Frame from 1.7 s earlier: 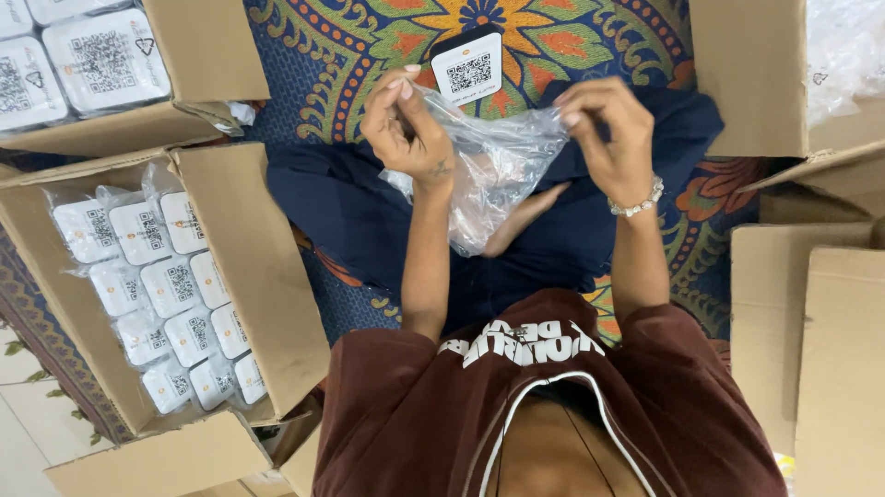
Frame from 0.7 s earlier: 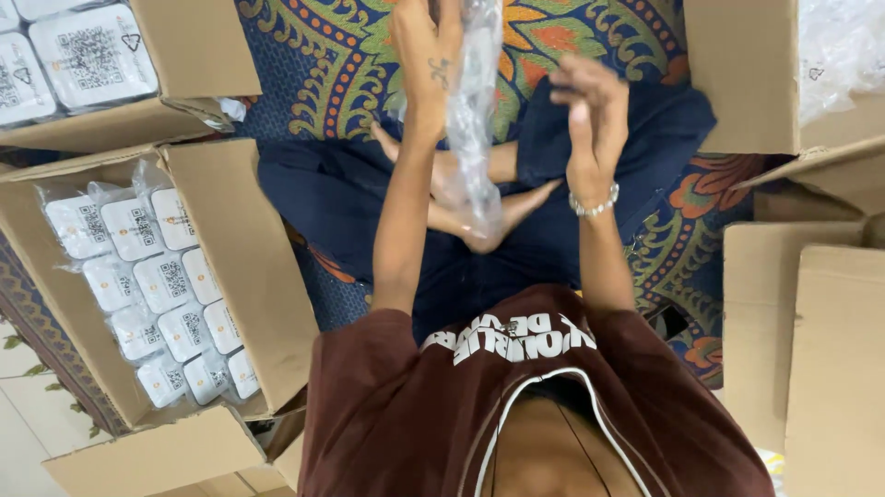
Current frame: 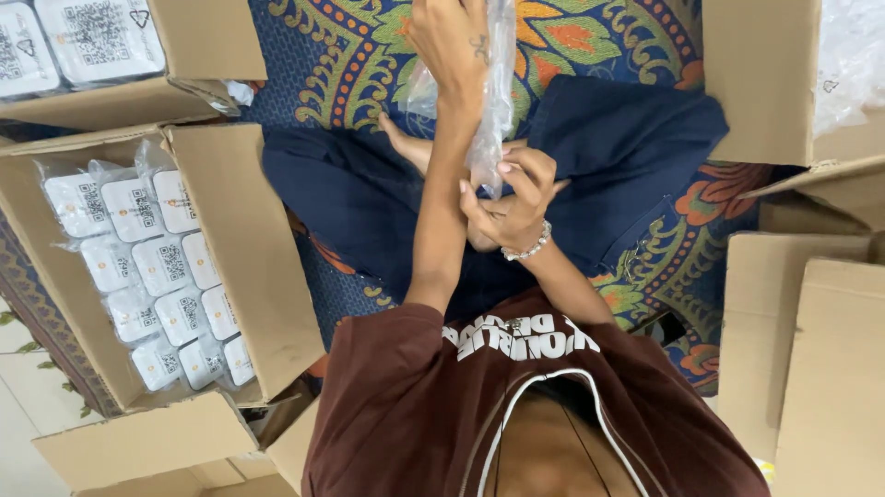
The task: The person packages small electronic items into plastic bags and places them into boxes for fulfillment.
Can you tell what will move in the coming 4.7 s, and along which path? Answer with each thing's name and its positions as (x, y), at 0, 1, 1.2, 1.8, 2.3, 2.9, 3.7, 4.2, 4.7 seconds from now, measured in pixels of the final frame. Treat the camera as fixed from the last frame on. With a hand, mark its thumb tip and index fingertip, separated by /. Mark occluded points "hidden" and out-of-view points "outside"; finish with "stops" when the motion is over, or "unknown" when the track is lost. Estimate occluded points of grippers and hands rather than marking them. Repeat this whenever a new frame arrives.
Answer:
clear plastic bag: (491, 97) (604, 147) (626, 151) (636, 132) (622, 155) (607, 199) (561, 232) (543, 175) (488, 145)
left hand: outside/(455, 2) (511, 78)/(512, 87) (549, 96)/(555, 73) (545, 87)/(557, 66) (536, 106)/(543, 76) (526, 213)/(527, 188) (514, 216)/(513, 178) (467, 202)/(463, 159) (409, 183)/(389, 134)
right hand: (469, 177)/(504, 167) (730, 140)/(741, 135) (739, 148)/(750, 144) (635, 192)/(657, 178) (660, 227)/(665, 225) (680, 223)/(683, 222) (622, 281)/(616, 261) (635, 146)/(625, 140) (596, 74)/(596, 90)

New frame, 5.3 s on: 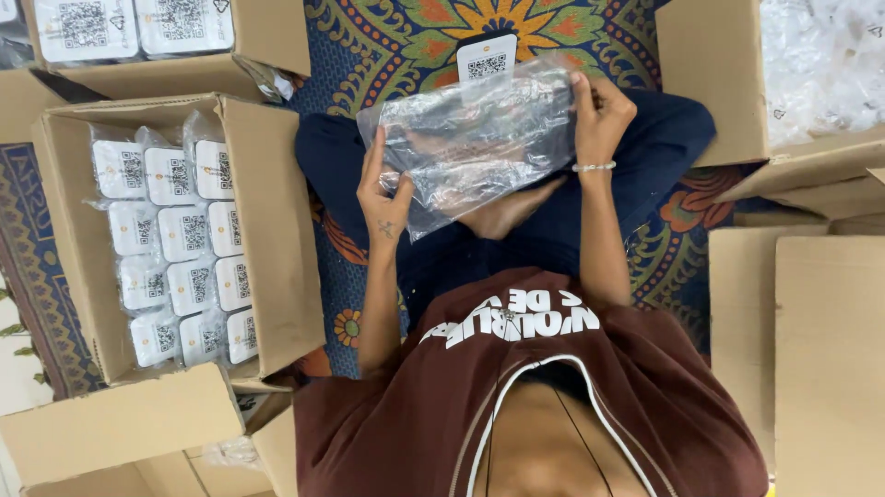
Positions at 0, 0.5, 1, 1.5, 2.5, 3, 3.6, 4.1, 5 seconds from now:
clear plastic bag: (473, 144) (473, 156) (506, 137) (439, 72) (353, 32) (359, 13) (355, 19) outside (358, 6)
white and black QR code device: (487, 65) (487, 65) (487, 65) (487, 65) (487, 65) (487, 65) (487, 65) (487, 65) (532, 36)
left hand: (404, 175)/(379, 127) (418, 185)/(391, 136) (437, 161)/(409, 109) (369, 73)/(342, 23) outside outside outside outside outside
right hand: (579, 75)/(579, 84) (601, 72)/(522, 83) (606, 76)/(592, 67) (548, 2)/(535, 10) outside outside outside outside (565, 18)/(563, 21)

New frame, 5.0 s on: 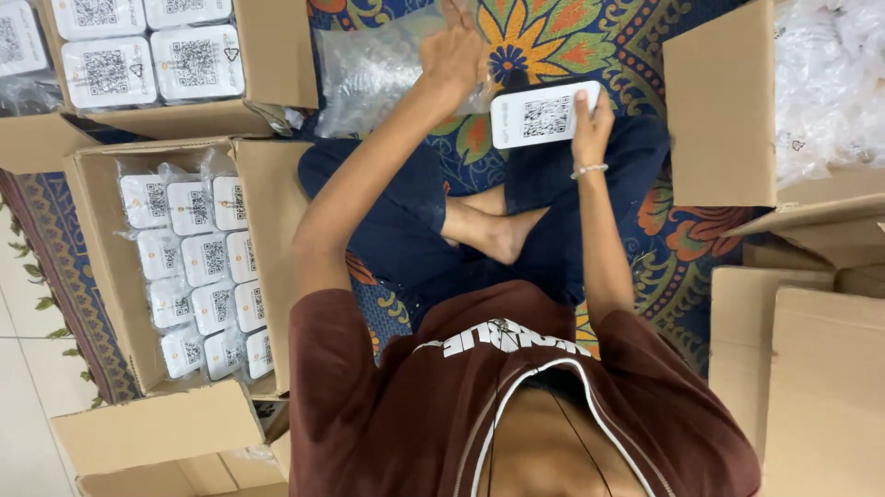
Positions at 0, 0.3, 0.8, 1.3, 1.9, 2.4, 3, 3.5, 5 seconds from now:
clear plastic bag: (380, 72) (394, 98) (408, 124) (406, 156) (495, 181) (521, 147) (537, 173) (553, 201) (543, 172)
white and black QR code device: (545, 115) (553, 116) (519, 144) (476, 180) (500, 181) (524, 141) (539, 169) (555, 197) (544, 171)
left hand: (463, 61)/(455, 1) (477, 87)/(478, 25) (482, 152)/(509, 88) (499, 182)/(521, 135) (554, 249)/(577, 225) (517, 179)/(532, 163) (521, 197)/(524, 180) (527, 227)/(524, 220) (499, 175)/(507, 164)
right hand: (578, 91)/(576, 91) (600, 89)/(568, 87) (548, 131)/(520, 127) (517, 195)/(517, 180) (521, 206)/(536, 180) (510, 172)/(542, 147) (542, 182)/(544, 188) (592, 214)/(589, 190) unknown

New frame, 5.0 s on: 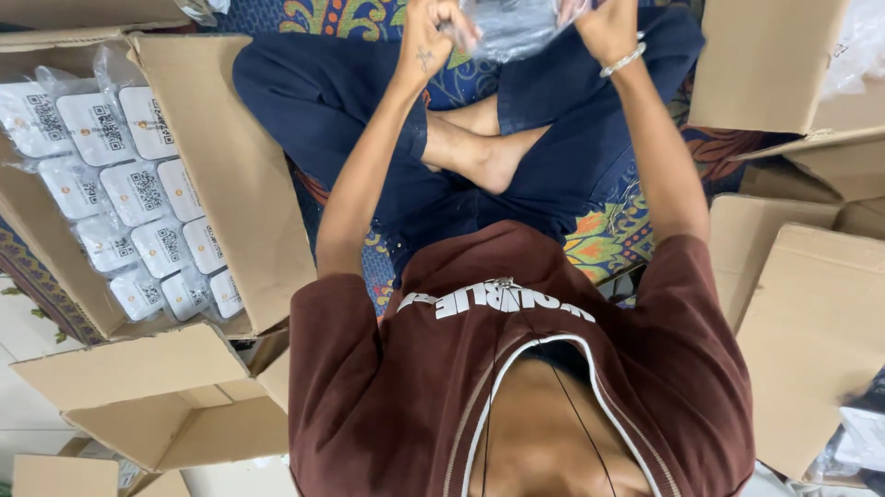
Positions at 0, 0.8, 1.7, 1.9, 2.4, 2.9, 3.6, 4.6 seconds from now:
clear plastic bag: (512, 25) outside outside outside outside (213, 123) (168, 296) (184, 294)
white and black QR code device: (512, 17) outside outside outside outside (200, 111) (166, 301) (184, 298)
left hand: (454, 29)/(464, 11) (457, 58)/(485, 2) outside outside (272, 116)/(217, 112) (284, 158)/(280, 158) (240, 351)/(198, 364) (249, 350)/(238, 348)

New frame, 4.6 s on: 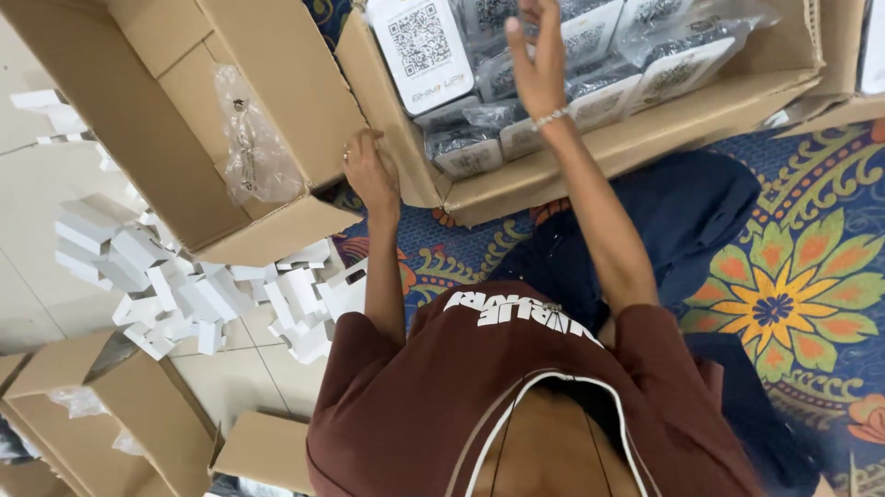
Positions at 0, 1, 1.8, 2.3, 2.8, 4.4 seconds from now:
white and black QR code device: hidden hidden hidden outside (812, 316) (878, 336)
left hand: (383, 149)/(382, 137) (868, 354)/outside unknown
right hand: (505, 32)/(524, 5) (818, 463)/(833, 473) (852, 431)/(849, 433) (833, 412)/(827, 417) (823, 426)/(820, 430) unknown

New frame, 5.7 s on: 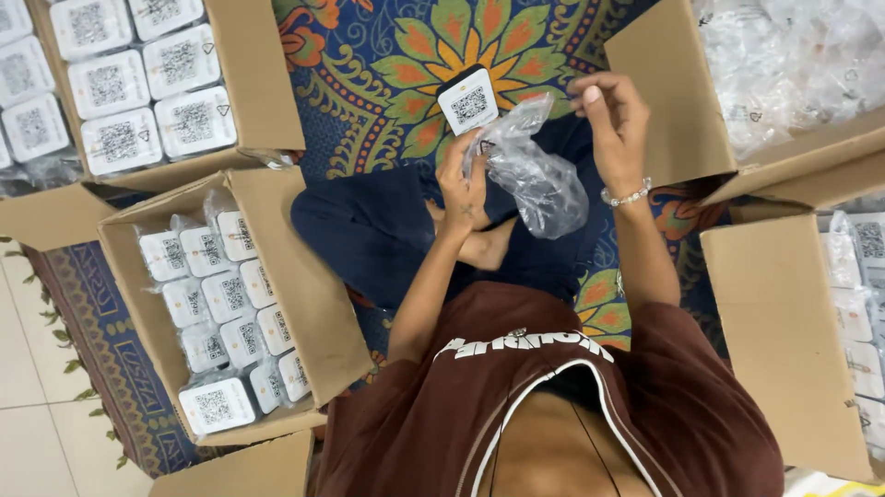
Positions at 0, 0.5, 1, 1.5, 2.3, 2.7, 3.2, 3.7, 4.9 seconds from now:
clear plastic bag: (532, 168) (491, 175) (521, 172) (516, 149) (499, 164) (514, 183) (467, 160) (476, 144) (537, 149)
left hand: (480, 154)/(477, 131) (465, 151)/(465, 128) (481, 137)/(461, 116) (456, 135)/(449, 122) (426, 142)/(431, 141) (454, 119)/(438, 93) (441, 51)/(443, 59) (421, 45)/(426, 55) (463, 140)/(457, 124)
right hand: (589, 89)/(586, 84) (532, 100)/(538, 107) (561, 68)/(563, 78) (575, 62)/(574, 69) (560, 83)/(567, 87) (536, 94)/(540, 100) (542, 142)/(540, 120) (515, 177)/(534, 164) (614, 118)/(612, 114)

